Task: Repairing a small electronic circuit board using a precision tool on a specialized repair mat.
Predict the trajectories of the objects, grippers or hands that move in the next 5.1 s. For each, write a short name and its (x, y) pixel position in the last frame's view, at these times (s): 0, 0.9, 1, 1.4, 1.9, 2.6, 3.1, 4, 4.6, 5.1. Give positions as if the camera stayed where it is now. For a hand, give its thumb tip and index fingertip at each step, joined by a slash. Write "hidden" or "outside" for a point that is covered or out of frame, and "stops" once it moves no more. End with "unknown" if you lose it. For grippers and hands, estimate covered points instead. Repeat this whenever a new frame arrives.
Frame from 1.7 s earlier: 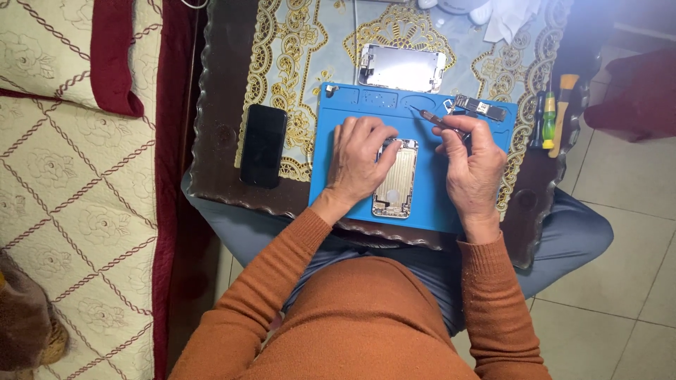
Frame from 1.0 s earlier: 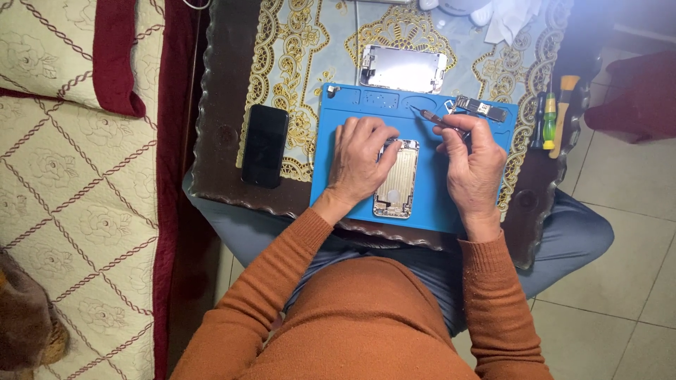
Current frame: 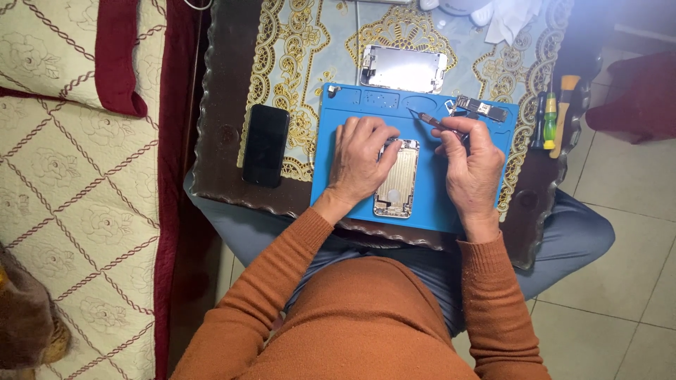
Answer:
dark precision screwdriver: (436, 122) (441, 124) (443, 125) (443, 125) (447, 127) (432, 161) (429, 159) (424, 165) stops
left hand: (400, 142)/(396, 136) (413, 138)/(409, 109) (413, 138)/(409, 109) (413, 137)/(413, 108) (414, 137)/(410, 110) (377, 141)/(382, 139) (379, 143)/(388, 143) (375, 141)/(382, 147) stops
right hand: (446, 129)/(444, 122) (451, 130)/(450, 123) (452, 131)/(451, 123) (453, 131)/(451, 123) (458, 133)/(457, 125) (452, 165)/(446, 157) (448, 161)/(441, 154) (438, 168)/(435, 159) stops

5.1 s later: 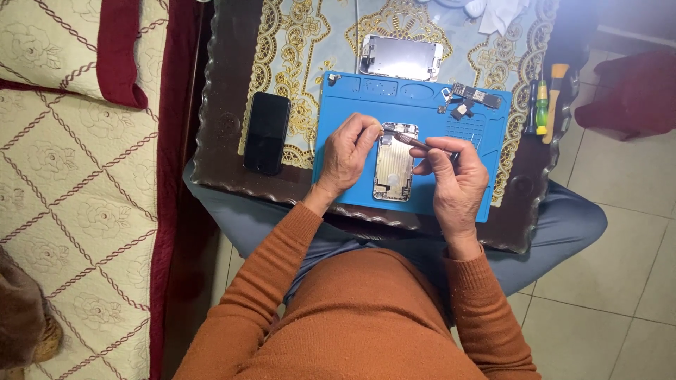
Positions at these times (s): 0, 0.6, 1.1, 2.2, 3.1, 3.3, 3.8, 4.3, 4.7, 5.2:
dark precision screwdriver: (419, 145) (424, 144) (435, 128) (425, 126) (414, 118) stops
left hand: (374, 125)/(380, 134) (368, 121)/(379, 126) (388, 134)/(388, 129) (388, 134)/(389, 132) (387, 144)/(388, 138) (398, 187)/(389, 157) (396, 202)/(388, 163) (396, 200)/(387, 166) stops
right hand: (433, 149)/(429, 141) (439, 147)/(434, 140) (440, 127)/(442, 124) (427, 124)/(430, 124) (415, 115)/(425, 115) (416, 117)/(426, 116) (424, 110)/(431, 117) (426, 108)/(434, 116) (418, 112)/(440, 115) (417, 109)/(442, 115)

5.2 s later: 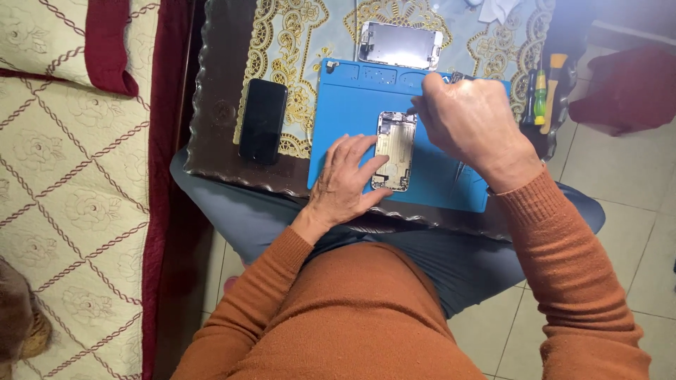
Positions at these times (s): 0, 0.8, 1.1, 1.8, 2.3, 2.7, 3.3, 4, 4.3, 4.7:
dark precision screwdriver: (416, 108) (418, 108) (419, 107) (417, 108) (419, 110) (418, 110) (427, 109) (438, 89) (437, 89) (431, 105)
left hand: (393, 190)/(385, 159) (395, 191)/(387, 157) (395, 191)/(386, 158) (395, 191)/(386, 158) (395, 191)/(386, 159) (394, 190)/(385, 159) (395, 192)/(385, 160) (395, 192)/(386, 160) (395, 192)/(387, 159) (364, 120)/(365, 117)
right hand: (417, 97)/(443, 103) (423, 103)/(435, 104) (418, 108)/(428, 100) (426, 105)/(438, 104) (432, 101)/(440, 105) (427, 106)/(436, 103) (427, 109)/(437, 104) (446, 91)/(446, 86) (445, 90)/(445, 87) (440, 102)/(439, 100)

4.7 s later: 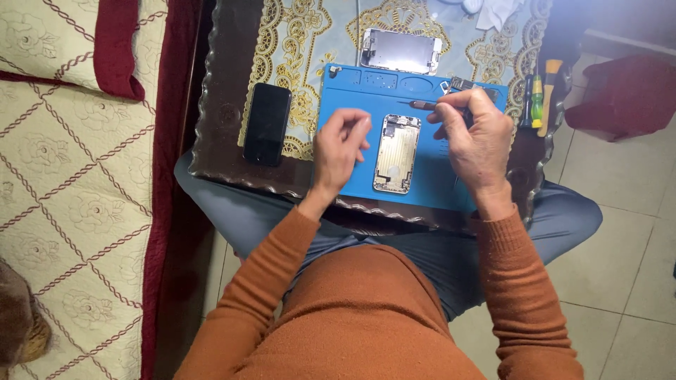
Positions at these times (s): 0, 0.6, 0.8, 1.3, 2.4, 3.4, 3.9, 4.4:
dark precision screwdriver: (431, 107) (419, 118) (417, 118) (414, 120) (413, 125) (414, 124) (435, 115) (423, 116)
left hand: (366, 122)/(367, 119) (371, 111)/(379, 113) (370, 111)/(378, 114) (375, 113)/(377, 116) (371, 112)/(376, 123) (369, 112)/(376, 121) (388, 134)/(388, 130) (389, 139)/(390, 133)
right hand: (440, 104)/(439, 102) (427, 113)/(428, 115) (426, 114)/(425, 114) (422, 116)/(422, 118) (419, 123)/(420, 123) (422, 123)/(422, 124) (441, 112)/(443, 113) (429, 113)/(433, 113)

